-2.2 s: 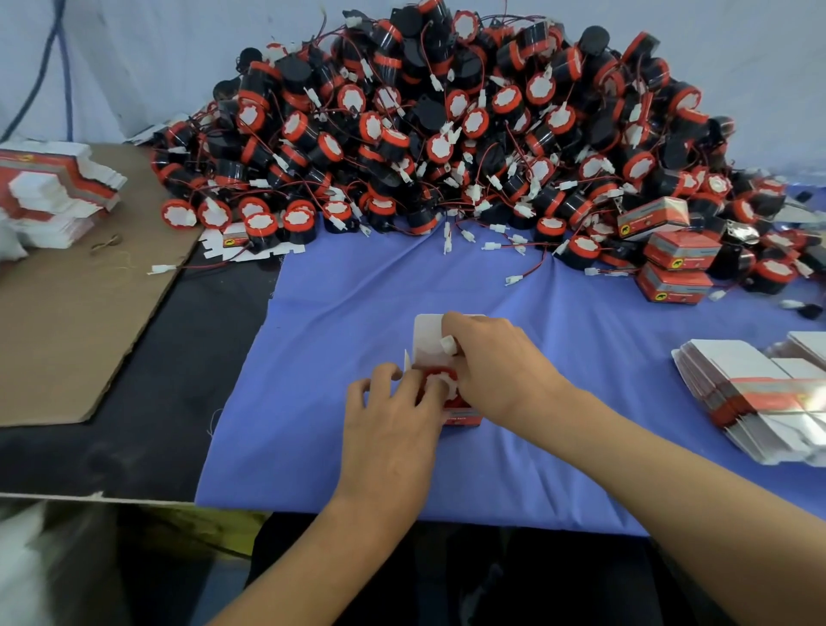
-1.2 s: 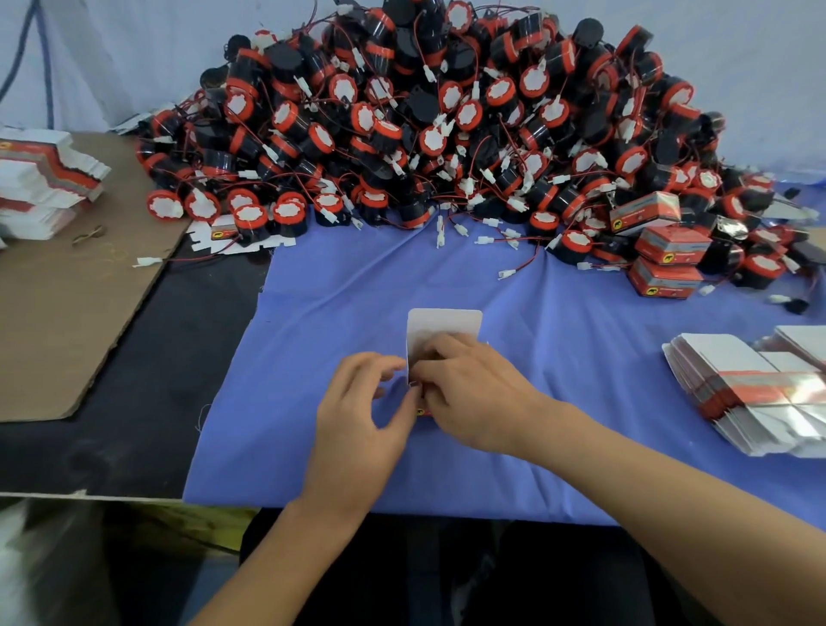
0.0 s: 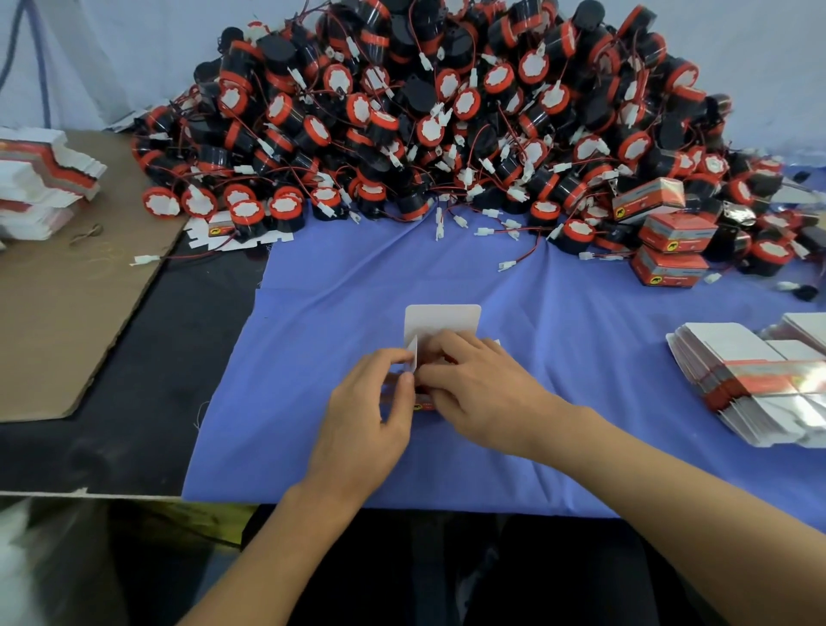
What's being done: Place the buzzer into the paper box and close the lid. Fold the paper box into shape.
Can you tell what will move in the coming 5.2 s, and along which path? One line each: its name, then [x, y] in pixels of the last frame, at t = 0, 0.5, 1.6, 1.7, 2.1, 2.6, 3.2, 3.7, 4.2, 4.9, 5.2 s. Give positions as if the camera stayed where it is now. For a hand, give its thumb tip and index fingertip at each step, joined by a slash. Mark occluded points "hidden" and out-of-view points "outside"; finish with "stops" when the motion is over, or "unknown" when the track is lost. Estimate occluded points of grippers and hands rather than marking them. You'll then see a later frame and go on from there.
red paper box: [441, 374] [445, 366] [446, 378] [445, 379] [442, 376] [443, 376] [441, 373] [453, 371] [653, 267] [680, 273] [683, 276]
left hand: [406, 374]/[417, 360] [422, 373]/[422, 375] [427, 397]/[432, 359] [425, 393]/[430, 355] [421, 379]/[432, 355] [420, 391]/[424, 372] [410, 406]/[424, 381] [422, 377]/[418, 368] [621, 304]/[653, 263] [660, 301]/[683, 273] [726, 321]/[709, 318]
right hand: [433, 379]/[413, 382] [429, 374]/[454, 357] [467, 397]/[459, 354] [465, 395]/[460, 350] [469, 382]/[453, 356] [470, 386]/[458, 360] [474, 395]/[466, 382] [480, 404]/[485, 358] [685, 281]/[669, 263] [712, 289]/[705, 288] [818, 314]/[806, 291]

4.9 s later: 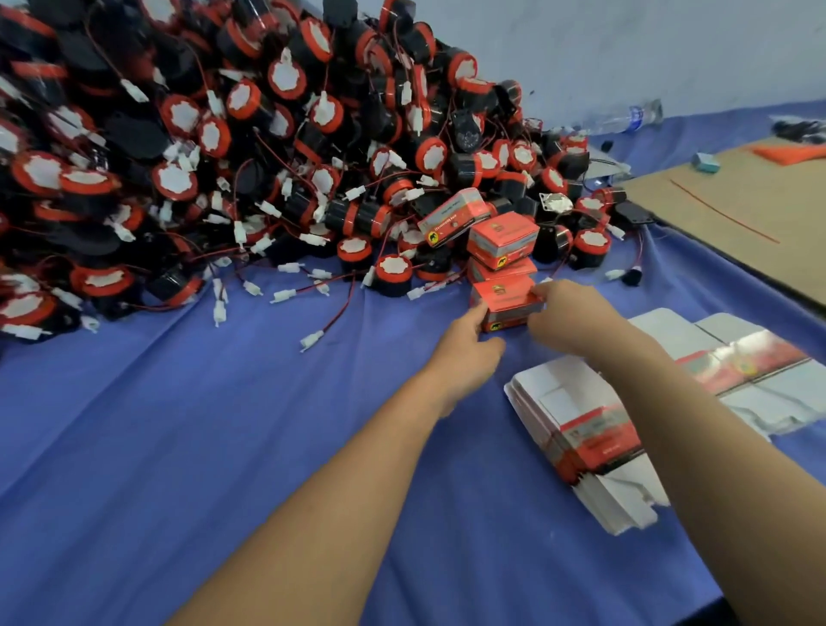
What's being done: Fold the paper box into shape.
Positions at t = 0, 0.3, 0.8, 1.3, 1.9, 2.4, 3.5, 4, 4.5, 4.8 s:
red paper box: [596, 419] [596, 419] [610, 417] [591, 399] [273, 444] [75, 588] outside outside outside outside
left hand: [492, 344]/[509, 302] [547, 386]/[529, 388] [625, 503]/[603, 499] [564, 481]/[563, 446] [201, 576]/[197, 511] outside unknown
right hand: [542, 314]/[537, 309] [638, 356]/[620, 327] [637, 496]/[634, 465] [638, 487]/[685, 410] [231, 591]/[287, 508] outside outside outside outside outside

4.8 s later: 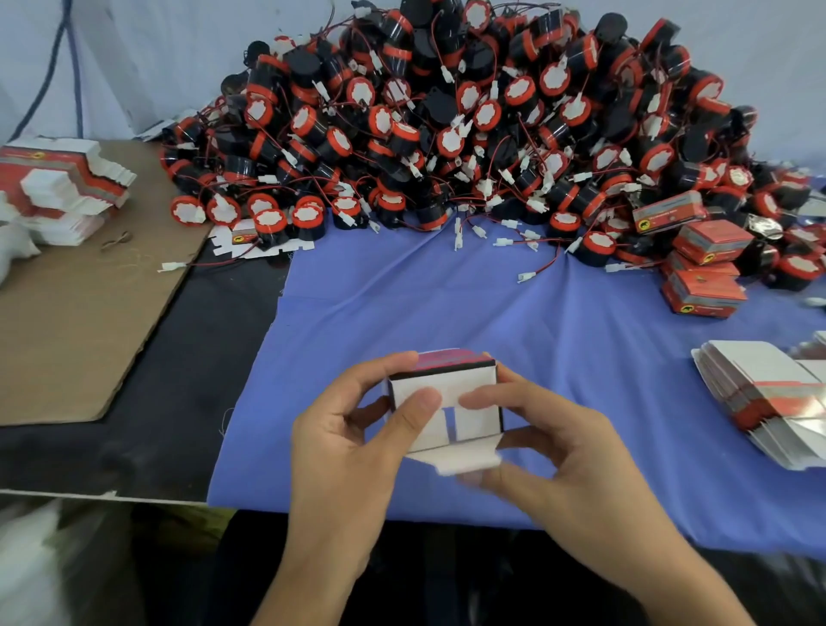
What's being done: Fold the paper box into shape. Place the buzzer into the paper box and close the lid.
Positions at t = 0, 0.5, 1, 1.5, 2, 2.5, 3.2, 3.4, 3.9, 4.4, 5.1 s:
red paper box: [445, 407] [461, 411] [458, 425] [463, 400] [486, 402] [475, 405] [471, 378] [471, 378] [471, 378] [471, 378] [479, 400]
black and red wired buzzer: [431, 216] [431, 216] [431, 216] [431, 216] [431, 216] [431, 216] [431, 216] [431, 216] [440, 206] [467, 249] [464, 386]
left hand: [433, 395]/[419, 361] [453, 415]/[447, 379] [447, 425]/[444, 403] [445, 406]/[425, 380] [518, 474]/[476, 396] [460, 446]/[442, 390] [421, 264]/[419, 253] [431, 221]/[421, 215] [421, 191]/[431, 204] [466, 254]/[466, 231] [444, 423]/[467, 388]
right hand: [457, 474]/[463, 400] [463, 442]/[478, 380] [460, 433]/[469, 395] [468, 444]/[507, 355] [454, 477]/[504, 324] [481, 453]/[503, 437] [462, 275]/[459, 253] [454, 216]/[461, 207] [460, 202]/[455, 208] [520, 247]/[516, 236] [509, 345]/[512, 360]

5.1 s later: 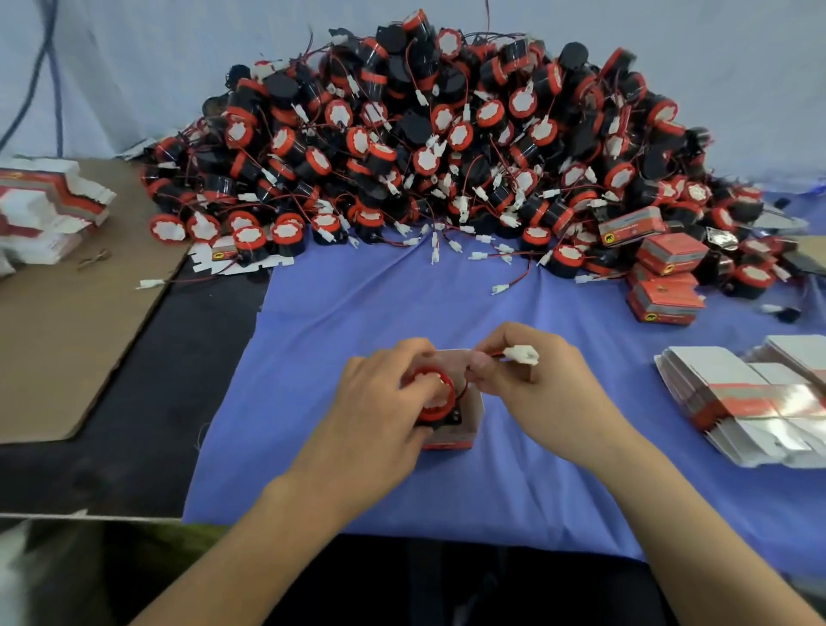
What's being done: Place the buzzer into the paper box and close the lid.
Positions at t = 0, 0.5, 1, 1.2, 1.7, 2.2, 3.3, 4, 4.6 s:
red paper box: [448, 407] [440, 398] [429, 396] [428, 394] [427, 399] [428, 399] [446, 421] [442, 422] [437, 419]
black and red wired buzzer: [434, 394] [436, 405] [416, 419] [410, 421] [430, 412] hidden hidden hidden hidden
left hand: [415, 430]/[436, 395] [400, 458]/[442, 405] [415, 450]/[444, 424] [416, 448]/[438, 425] [396, 426]/[397, 418] [383, 392]/[372, 368] [398, 419]/[438, 399] [420, 417]/[427, 390] [416, 429]/[418, 417]
right hand: [475, 353]/[476, 367] [466, 370]/[470, 375] [433, 389]/[413, 389] [426, 397]/[410, 398] [411, 413]/[412, 409] [416, 419]/[409, 424] [469, 429]/[458, 393] [467, 416]/[454, 393] [461, 431]/[459, 418]

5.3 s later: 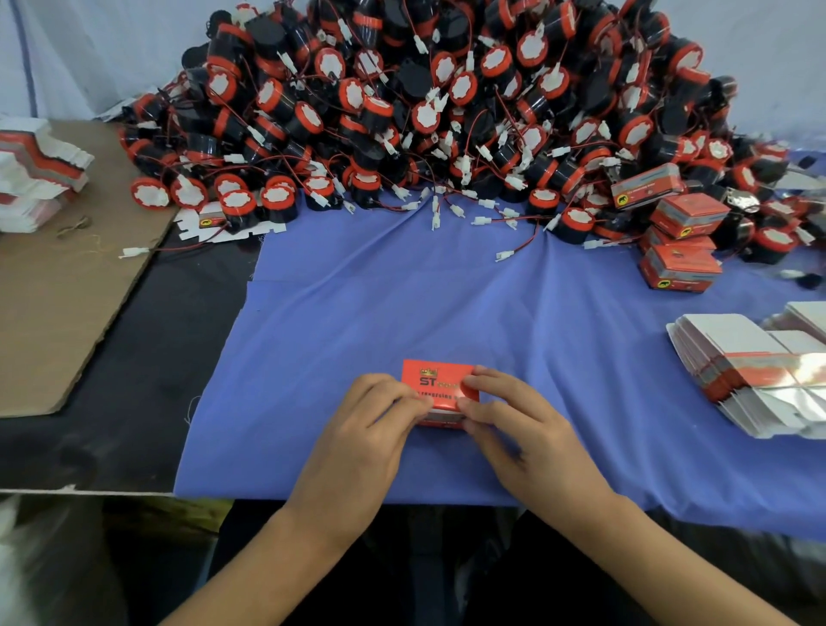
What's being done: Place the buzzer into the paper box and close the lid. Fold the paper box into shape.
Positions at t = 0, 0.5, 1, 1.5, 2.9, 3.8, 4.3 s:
red paper box: [440, 392] [436, 394] [538, 340] [696, 241] stops
red paper box: [751, 369] [751, 369] [751, 369] [751, 369] [755, 367] [589, 319] [459, 322]
left hand: [415, 414]/[423, 400] [422, 414]/[425, 406] [506, 353]/[513, 333] [677, 270]/[711, 235] [773, 373]/[729, 359] [557, 314]/[548, 288] [392, 335]/[399, 308]
right hand: [473, 416]/[465, 399] [471, 427]/[434, 407] [559, 380]/[577, 326] [723, 268]/[699, 237] [802, 391]/[816, 364] [596, 385]/[641, 282] [463, 358]/[493, 272]

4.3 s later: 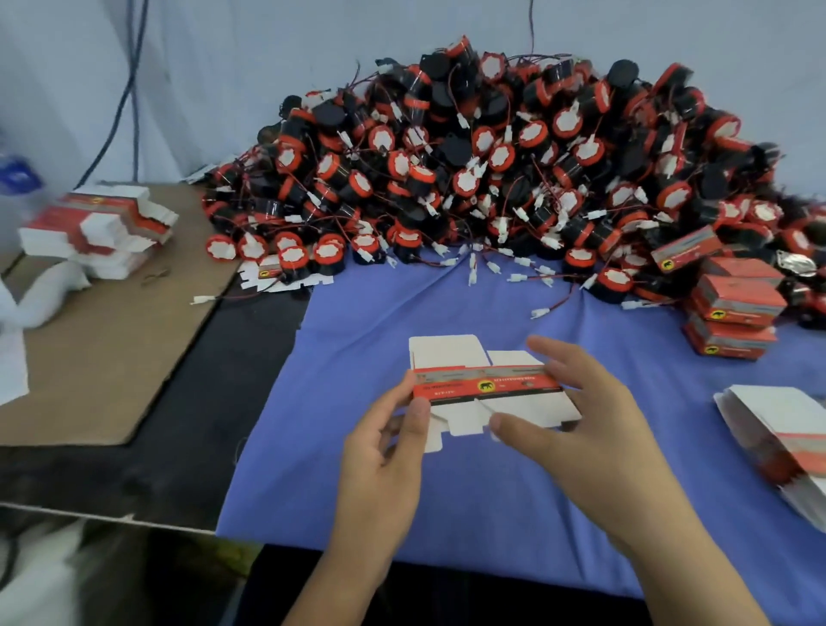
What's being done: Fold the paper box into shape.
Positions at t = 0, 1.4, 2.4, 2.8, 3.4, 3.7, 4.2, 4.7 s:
red paper box: [488, 385] [476, 419] [471, 455] [469, 465] [511, 472] [473, 472] [463, 462] [482, 478]
left hand: [422, 398]/[430, 371] [426, 452]/[411, 387] [423, 409]/[443, 385] [430, 418]/[446, 382] [471, 453]/[505, 428] [440, 428]/[468, 415] [442, 449]/[448, 376] [447, 428]/[472, 448]
right hand: [489, 424]/[520, 341] [466, 481]/[495, 378] [496, 448]/[481, 385] [479, 458]/[470, 397] [538, 439]/[520, 445] [492, 467]/[471, 413] [504, 440]/[461, 405] [510, 474]/[473, 450]

